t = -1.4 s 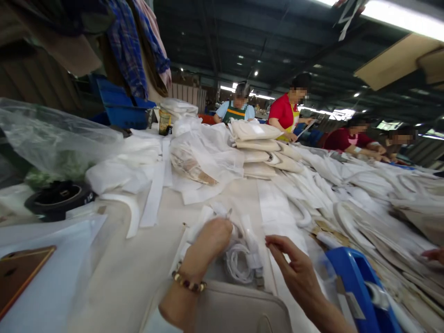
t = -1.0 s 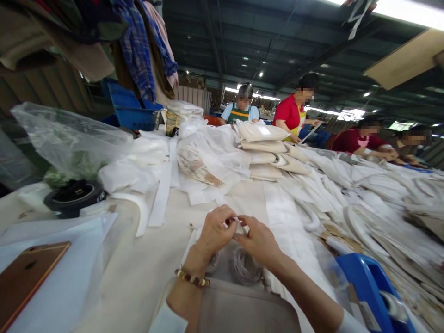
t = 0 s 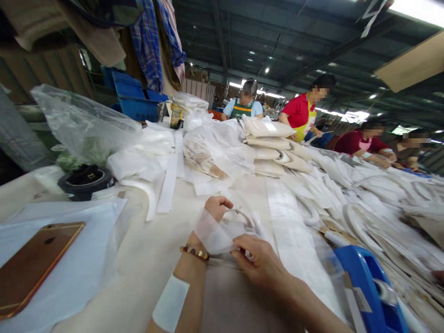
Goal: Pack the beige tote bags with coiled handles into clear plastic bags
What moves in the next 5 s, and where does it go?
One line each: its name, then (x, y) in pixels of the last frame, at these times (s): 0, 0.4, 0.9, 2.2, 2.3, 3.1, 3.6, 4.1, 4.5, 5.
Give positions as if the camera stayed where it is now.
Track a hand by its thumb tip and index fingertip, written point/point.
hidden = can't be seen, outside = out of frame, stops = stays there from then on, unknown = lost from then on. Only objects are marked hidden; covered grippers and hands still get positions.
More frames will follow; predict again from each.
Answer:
beige tote bag with coiled handles: (229, 287) (229, 287) (229, 287) (229, 287) (229, 287) (229, 306) (224, 298) (231, 275) (233, 269) (239, 262)
translucent white wrapping strip: (215, 234) (222, 269) (223, 266) (234, 304) (235, 305) (232, 300) (230, 297) (238, 300) outside outside
left hand: (224, 211)/(233, 209) (225, 208)/(234, 207) (233, 205)/(233, 207) outside/(234, 307) outside/(234, 313) outside/(234, 317) outside/(235, 311) outside/(235, 299) (222, 326)/(234, 304) (232, 297)/(234, 294)
right hand: (235, 251)/(236, 259) (227, 311)/(218, 296) outside/(216, 309) outside outside outside/(288, 300) outside/(297, 303) outside outside outside

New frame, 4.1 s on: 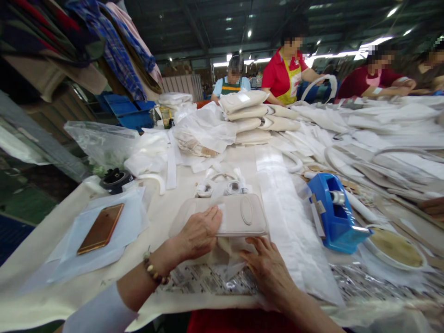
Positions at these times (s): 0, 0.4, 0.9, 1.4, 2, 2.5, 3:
beige tote bag with coiled handles: (223, 213) (224, 209) (224, 202) (226, 202) (226, 200) (226, 199) (223, 216)
translucent white wrapping strip: (222, 217) (215, 253) (205, 262) (228, 250) (228, 286) (213, 285) (203, 299)
left hand: (210, 233)/(221, 218) (211, 228)/(220, 220) (212, 212)/(216, 212) (214, 212)/(216, 214) (214, 209)/(215, 211) (213, 207)/(216, 207) (212, 236)/(222, 218)
right hand: (248, 255)/(238, 252) (214, 274)/(213, 285) (209, 281)/(196, 284) (234, 297)/(214, 284) (228, 245)/(219, 232) (212, 250)/(207, 234) (222, 290)/(198, 269)

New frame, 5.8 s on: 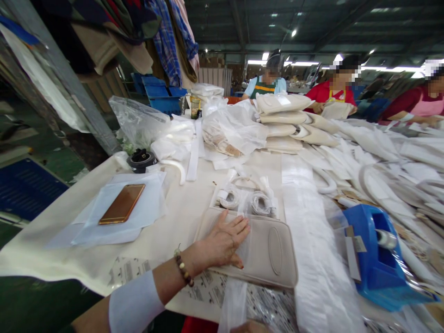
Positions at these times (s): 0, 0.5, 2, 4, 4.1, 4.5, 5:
translucent white wrapping strip: hidden (236, 299) (243, 222) (244, 230) (243, 229) (243, 234) (245, 230)
left hand: (242, 271)/(250, 230) (245, 268)/(250, 231) (243, 242)/(249, 230) (244, 244)/(249, 231) (244, 244)/(248, 232) (242, 246)/(248, 230) (240, 244)/(249, 232)

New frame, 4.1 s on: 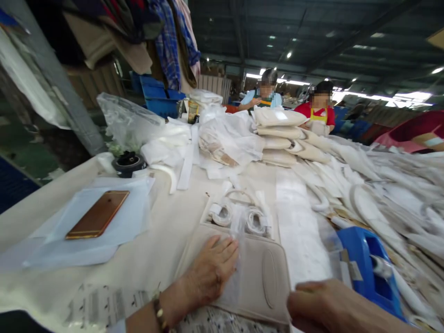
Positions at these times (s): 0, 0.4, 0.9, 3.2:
right hand: (283, 295)/(288, 315) (241, 228)/(242, 234) (241, 217)/(241, 209) unknown

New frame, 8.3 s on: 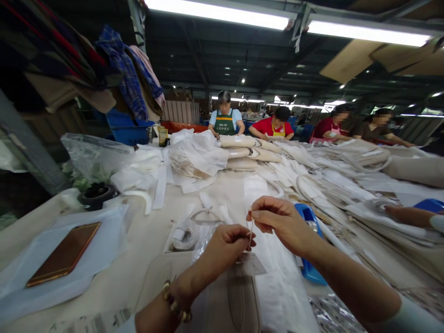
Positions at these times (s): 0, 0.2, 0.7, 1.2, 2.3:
brown hang tag with string: (251, 264) (245, 259) (235, 249) (239, 249) hidden
left hand: (252, 242)/(258, 242) (258, 224)/(259, 232) (246, 200)/(245, 207) (235, 196)/(234, 202) (255, 203)/(253, 209)
right hand: (251, 214)/(251, 218) (250, 217)/(249, 219) (227, 257)/(224, 237) (231, 257)/(232, 253) (261, 265)/(263, 258)

